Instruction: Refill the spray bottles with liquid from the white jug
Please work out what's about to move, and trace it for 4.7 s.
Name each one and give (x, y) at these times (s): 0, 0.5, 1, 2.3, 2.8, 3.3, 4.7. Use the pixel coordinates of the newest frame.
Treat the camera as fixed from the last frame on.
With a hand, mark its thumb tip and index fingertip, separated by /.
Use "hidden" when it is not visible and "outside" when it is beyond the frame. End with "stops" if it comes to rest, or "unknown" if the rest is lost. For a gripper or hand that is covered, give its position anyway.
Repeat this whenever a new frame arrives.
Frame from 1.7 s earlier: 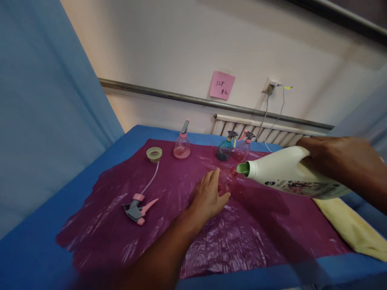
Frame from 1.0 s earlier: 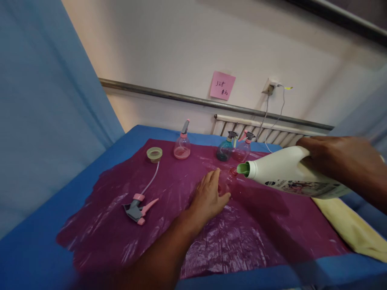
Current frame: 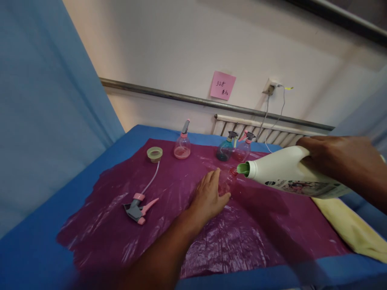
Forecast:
white detergent jug with green spout: (293, 172) (293, 172) (293, 172) (290, 178) (295, 178) (301, 178) (301, 178)
pink and grey spray head: (136, 210) (136, 210) (136, 210) (136, 210) (136, 210) hidden (277, 119)
left hand: (227, 194)/(220, 169) (227, 194)/(220, 170) (227, 194)/(221, 170) (226, 194)/(217, 171) (232, 200)/(219, 176) (231, 199)/(218, 178) (223, 194)/(214, 172)
right hand: (308, 155)/(307, 156) (308, 155)/(307, 156) (308, 155)/(307, 155) (308, 178)/(305, 176) unknown

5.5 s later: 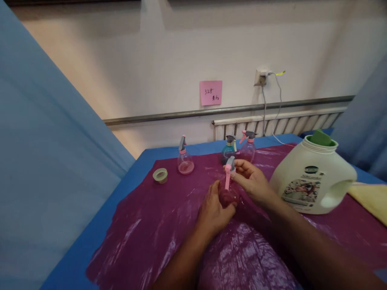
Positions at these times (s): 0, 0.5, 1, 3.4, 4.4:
pink and grey spray head: (229, 169) (232, 175) (234, 177) (230, 170) (229, 171)
right hand: (228, 172)/(228, 165) (229, 177)/(228, 171) (229, 181)/(229, 174) (221, 181)/(229, 178) (224, 182)/(231, 176)

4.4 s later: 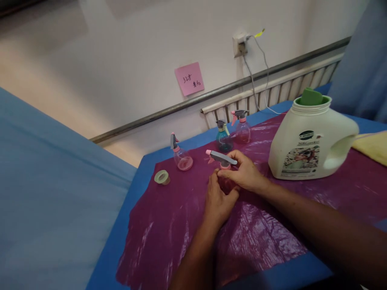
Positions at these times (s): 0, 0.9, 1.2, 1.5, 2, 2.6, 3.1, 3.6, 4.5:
clear pink spray bottle: (227, 180) (229, 180) (230, 180) (230, 180) (205, 158) (203, 155) stops
pink and grey spray head: (222, 159) (223, 158) (223, 163) (221, 164) (198, 136) (193, 138) stops
teal spray bottle: (224, 141) (224, 141) (224, 141) (224, 141) (224, 141) (224, 141) (223, 143) (234, 175) (237, 177)
green and grey spray head: (222, 125) (222, 125) (222, 125) (222, 125) (222, 125) (222, 125) (222, 125) (226, 159) (234, 161)
right hand: (219, 172)/(225, 163) (225, 170)/(224, 165) (224, 172)/(223, 167) (223, 173)/(223, 167) (198, 144)/(204, 144) (205, 139)/(207, 129) (220, 125)/(222, 124) (228, 163)/(229, 156) (240, 178)/(245, 175)

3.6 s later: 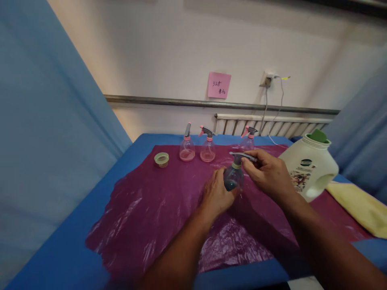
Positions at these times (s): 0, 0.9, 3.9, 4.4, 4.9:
white detergent jug with green spout: (307, 168) (307, 168) (307, 168) (307, 168) (297, 169)
green and grey spray head: (241, 158) (243, 164) (156, 211) stops
right hand: (242, 160)/(242, 156) (246, 177)/(248, 178) (180, 203)/(165, 196) (332, 177)/(347, 168) (311, 169)/(311, 171)

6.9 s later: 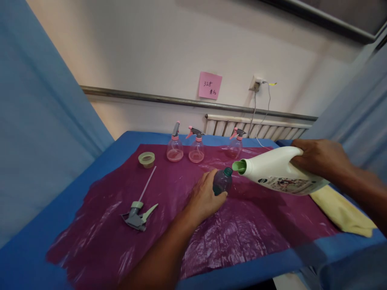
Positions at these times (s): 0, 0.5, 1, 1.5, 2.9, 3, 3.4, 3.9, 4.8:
white detergent jug with green spout: (282, 171) (284, 170) (285, 169) (286, 168) (288, 166) stops
right hand: (293, 155)/(292, 154) (293, 154)/(294, 154) (295, 153)/(297, 153) (296, 153)/(299, 151) (297, 149)/(302, 148) stops

